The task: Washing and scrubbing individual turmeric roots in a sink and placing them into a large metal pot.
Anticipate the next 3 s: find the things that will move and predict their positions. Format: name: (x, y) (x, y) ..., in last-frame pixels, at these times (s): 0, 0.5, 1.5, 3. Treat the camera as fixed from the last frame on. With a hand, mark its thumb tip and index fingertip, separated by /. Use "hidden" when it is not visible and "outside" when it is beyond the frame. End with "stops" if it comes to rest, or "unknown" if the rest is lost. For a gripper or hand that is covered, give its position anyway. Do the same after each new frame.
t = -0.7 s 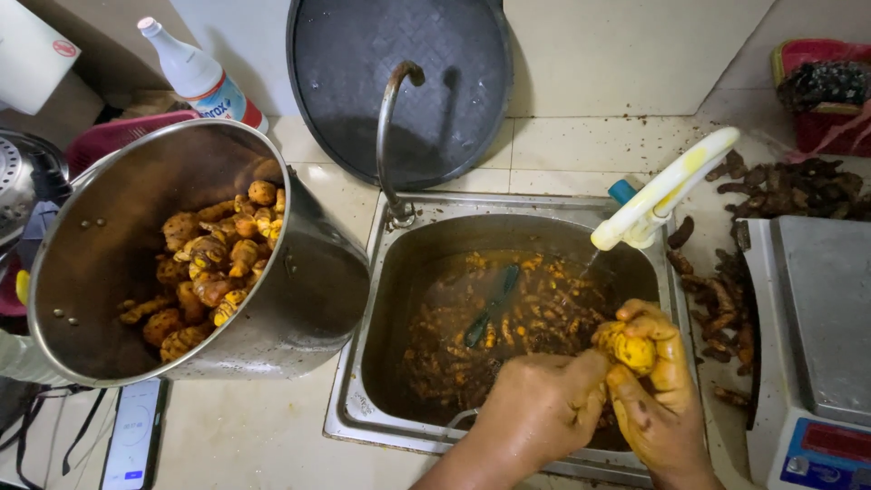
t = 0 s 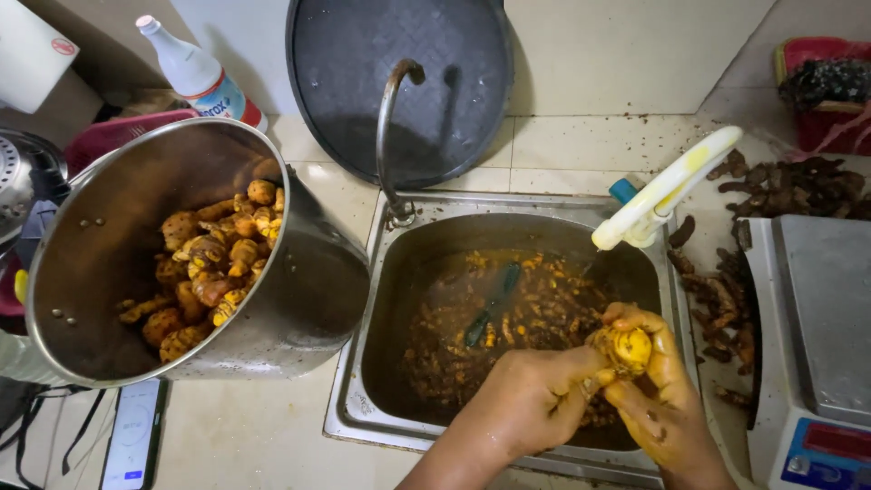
knobbly yellow turmeric root: (625, 347) (636, 348) (628, 339) (667, 373)
left hand: (575, 387)/(600, 382) (590, 381)/(607, 375) (546, 345)/(552, 330) (601, 402)/(636, 400)
right hand: (610, 380)/(619, 328) (621, 368)/(636, 336) (669, 335)/(635, 328) (641, 391)/(670, 367)

